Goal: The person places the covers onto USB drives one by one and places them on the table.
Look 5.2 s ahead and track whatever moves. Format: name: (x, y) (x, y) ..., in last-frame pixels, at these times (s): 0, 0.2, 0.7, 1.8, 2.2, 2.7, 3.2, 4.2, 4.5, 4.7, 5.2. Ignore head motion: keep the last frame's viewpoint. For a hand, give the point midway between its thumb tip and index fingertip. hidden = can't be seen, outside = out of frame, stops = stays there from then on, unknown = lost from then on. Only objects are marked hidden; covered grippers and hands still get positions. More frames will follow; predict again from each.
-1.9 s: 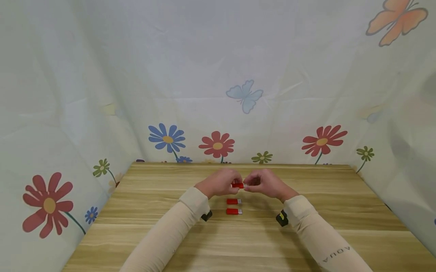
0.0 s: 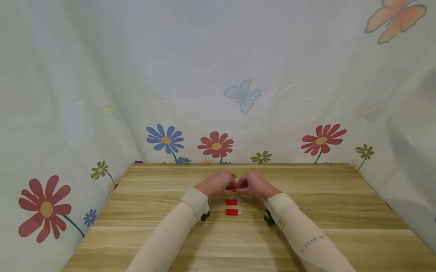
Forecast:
left hand: (237, 190) (237, 192) (237, 193) (238, 185) (237, 177) (234, 176) (233, 175) (232, 180) (231, 178) (231, 179) (234, 181)
right hand: (239, 189) (239, 190) (239, 192) (245, 182) (257, 172) (262, 176) (262, 176) (264, 179) (264, 178) (263, 178) (257, 180)

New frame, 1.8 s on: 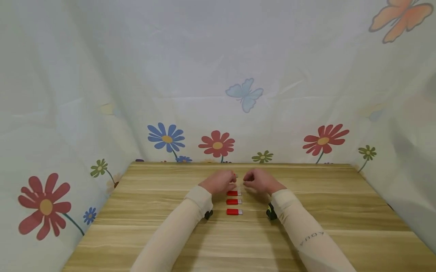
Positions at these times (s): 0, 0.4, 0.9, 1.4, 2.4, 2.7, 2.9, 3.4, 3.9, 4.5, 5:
red USB drive: hidden hidden (234, 175) (233, 176) (232, 178) (230, 177) (229, 177) (231, 179) (232, 186) (234, 189) (234, 190)
clear USB cap: hidden hidden hidden hidden hidden hidden hidden (257, 180) (250, 186) (245, 189) (244, 189)
left hand: (239, 185) (238, 177) (234, 175) (234, 175) (233, 180) (232, 178) (232, 178) (235, 181) (237, 188) (238, 189) (239, 190)
right hand: (246, 182) (259, 172) (264, 176) (263, 176) (265, 179) (266, 178) (264, 177) (258, 180) (251, 185) (247, 189) (247, 190)

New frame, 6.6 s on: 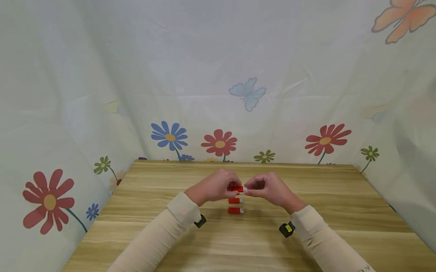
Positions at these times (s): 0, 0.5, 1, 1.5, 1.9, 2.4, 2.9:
red USB drive: (238, 189) (238, 187) (237, 182) (236, 179) (235, 183) stops
clear USB cap: (245, 189) (246, 187) (244, 182) (241, 179) (241, 183) stops
left hand: (242, 190) (243, 190) (241, 184) (239, 181) (238, 184) stops
right hand: (247, 189) (246, 188) (245, 182) (242, 180) (242, 182) stops

